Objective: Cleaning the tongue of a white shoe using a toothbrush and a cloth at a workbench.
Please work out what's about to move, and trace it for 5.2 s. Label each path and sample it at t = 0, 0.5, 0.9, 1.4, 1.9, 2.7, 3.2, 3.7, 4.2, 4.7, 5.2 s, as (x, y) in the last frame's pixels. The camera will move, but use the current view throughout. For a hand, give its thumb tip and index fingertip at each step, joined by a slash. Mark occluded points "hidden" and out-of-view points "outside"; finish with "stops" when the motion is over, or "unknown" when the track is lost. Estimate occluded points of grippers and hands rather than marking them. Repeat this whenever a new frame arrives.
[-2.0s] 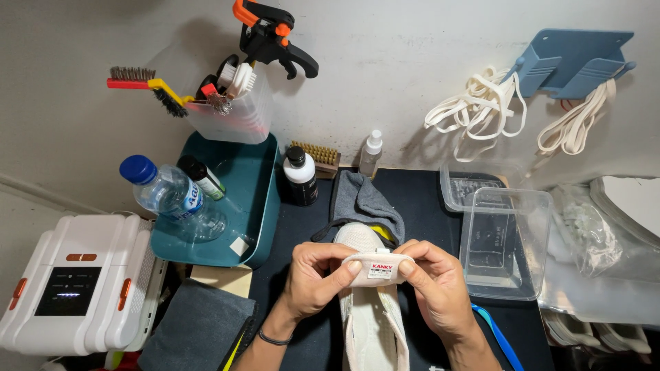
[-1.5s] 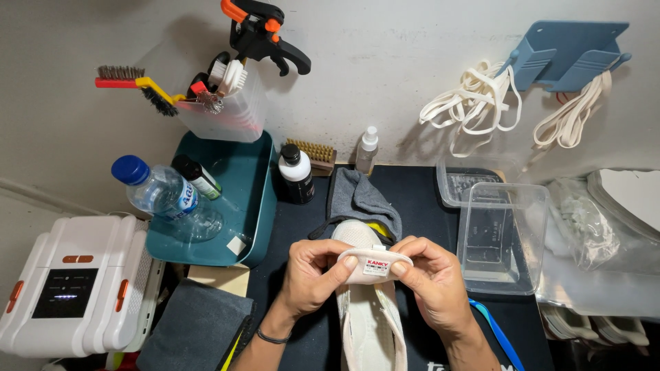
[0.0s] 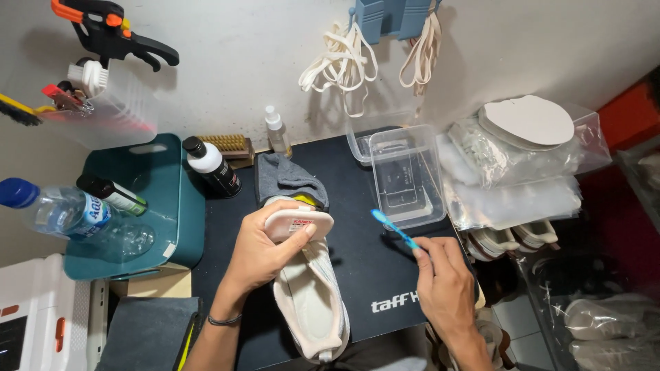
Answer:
white shoe: (307, 283) (304, 281) (303, 279) (303, 279) (303, 279) (307, 282) (301, 282) (297, 276) (294, 270) (299, 272) (303, 273)
blue toothbrush: (408, 241) (427, 228) (418, 230) (458, 216) (454, 220) (425, 242) (413, 245) (326, 225) (316, 235) (309, 237) (328, 227)
left hand: (312, 228)/(314, 216) (245, 225)/(302, 241) (262, 204)/(309, 219) (281, 165)/(302, 180) (279, 177)/(306, 189) (295, 227)/(307, 213) (284, 214)/(298, 206) (289, 226)/(291, 214) (280, 221)/(283, 209) (277, 221)/(280, 213) (274, 219)/(277, 214)
right hand: (420, 252)/(414, 242) (441, 242)/(438, 233) (431, 244)/(429, 237) (454, 238)/(466, 228) (460, 240)/(469, 227) (435, 261)/(437, 251) (423, 255)/(423, 245) (341, 237)/(336, 229) (331, 244)/(328, 237) (321, 248)/(320, 242) (339, 239)/(338, 228)

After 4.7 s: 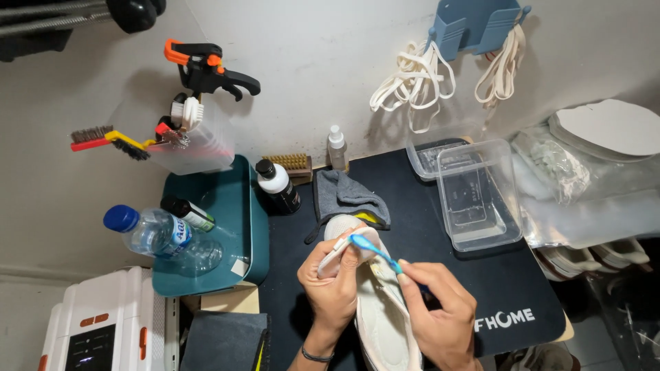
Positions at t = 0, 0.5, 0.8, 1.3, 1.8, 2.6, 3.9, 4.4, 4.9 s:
blue toothbrush: (394, 265) (410, 253) (407, 256) (387, 265) (400, 253) (394, 257) (398, 259) (414, 253) (412, 260)
right hand: (402, 275)/(401, 269) (419, 265)/(417, 253) (421, 273)/(415, 256) (401, 280)/(392, 265) (416, 269)/(407, 252) (409, 272)/(401, 255) (413, 276)/(404, 259) (431, 273)/(424, 256) (425, 277)/(422, 261)

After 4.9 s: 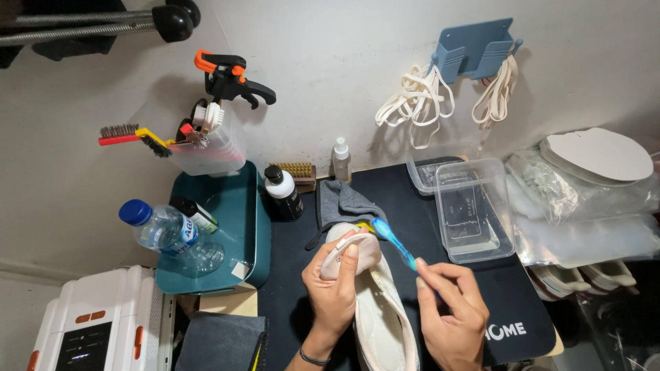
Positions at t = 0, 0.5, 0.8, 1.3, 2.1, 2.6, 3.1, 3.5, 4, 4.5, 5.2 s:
white shoe: (376, 299) (375, 301) (376, 301) (375, 300) (376, 302) (380, 302) (383, 306) (386, 309) (379, 308) (369, 309) (365, 305)
blue toothbrush: (410, 261) (393, 267) (412, 256) (422, 255) (404, 268) (418, 264) (423, 264) (448, 264) (449, 272) (450, 285) (450, 285)
grey cloth with yellow underside: (349, 206) (349, 206) (349, 206) (349, 206) (349, 206) (349, 206) (349, 206) (349, 206) (349, 206) (342, 203) (341, 235)
left hand: (355, 247)/(358, 236) (356, 246)/(358, 234) (354, 246)/(355, 232) (356, 246)/(359, 234) (356, 246)/(358, 234) (359, 245)/(361, 234) (361, 248)/(364, 237) (368, 249)/(369, 235) (354, 243)/(358, 228) (346, 240)/(352, 248) (345, 247)/(350, 246)
right hand: (422, 278)/(420, 262) (406, 285)/(400, 269) (427, 274)/(420, 256) (435, 274)/(431, 258) (418, 283)/(408, 267) (430, 282)/(426, 265) (434, 281)/(430, 266) (458, 284)/(457, 268) (456, 293)/(460, 278) (366, 212)/(366, 201) (356, 238)/(365, 253)

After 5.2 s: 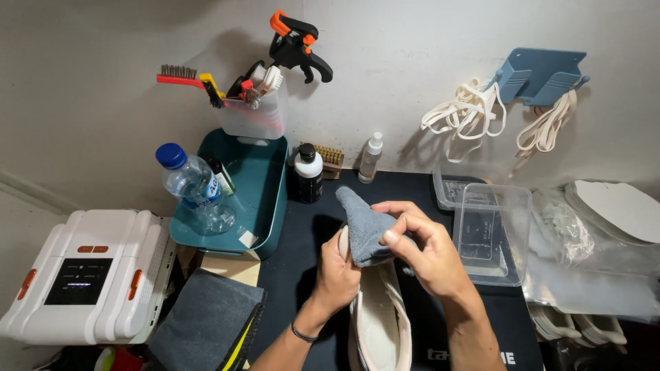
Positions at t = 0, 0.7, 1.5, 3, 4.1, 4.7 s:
grey cloth with yellow underside: (367, 228) (376, 209) (385, 208) (390, 206) (394, 205) (400, 204)
left hand: (368, 241)/(371, 242) (368, 237)/(373, 223) (372, 238)/(378, 225) (373, 238)/(380, 224) (385, 249)/(388, 227) (367, 239)/(375, 235)
right hand: (386, 234)/(390, 251) (387, 217)/(379, 213) (398, 212)/(390, 228) (390, 218)/(387, 218) (407, 206)/(393, 213) (409, 210)/(404, 212)

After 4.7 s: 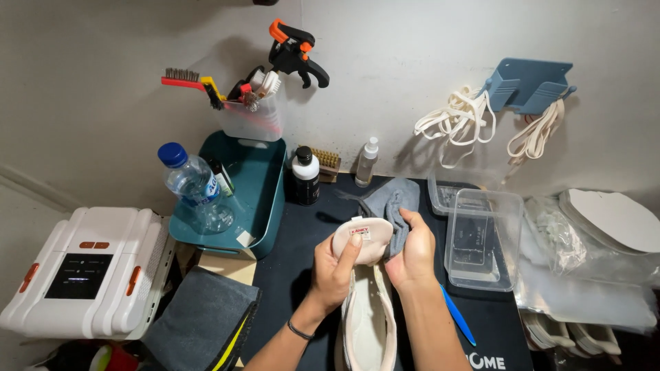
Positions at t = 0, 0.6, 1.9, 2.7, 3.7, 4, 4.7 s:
white shoe: (366, 299) (364, 300) (370, 303) (347, 292) (343, 288) stops
grey cloth with yellow underside: (393, 206) (380, 199) (385, 211) stops
left hand: (358, 237)/(367, 235) (338, 231)/(356, 227) (355, 305)/(345, 248) (330, 291)/(313, 263) (312, 284)/(312, 309) (308, 280)/(305, 311) (284, 282)/(305, 272)
right hand: (401, 211)/(396, 214) (396, 209)/(394, 207) (380, 285)/(383, 242) (368, 291)/(380, 278) (376, 281)/(383, 316) (381, 277)/(382, 315) (410, 277)/(398, 308)

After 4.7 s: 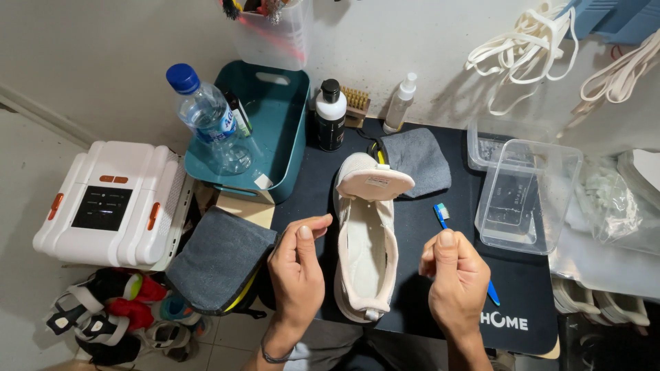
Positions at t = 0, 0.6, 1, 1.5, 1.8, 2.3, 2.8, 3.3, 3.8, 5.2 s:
left hand: (304, 229)/(327, 219) (346, 238)/(335, 208) (336, 227)/(345, 221) (347, 237)/(342, 187) (350, 224)/(348, 194) (346, 225)/(348, 204) (344, 248)/(356, 241) (350, 245)/(358, 235) (355, 256)/(379, 217) (365, 258)/(363, 254)
right hand: (445, 233)/(427, 265) (391, 235)/(397, 258) (407, 226)/(419, 268) (380, 228)/(394, 178) (377, 221)/(376, 206) (361, 238)/(358, 219) (380, 246)/(379, 251) (373, 252)/(370, 252) (415, 246)/(408, 231) (408, 249)/(404, 258)

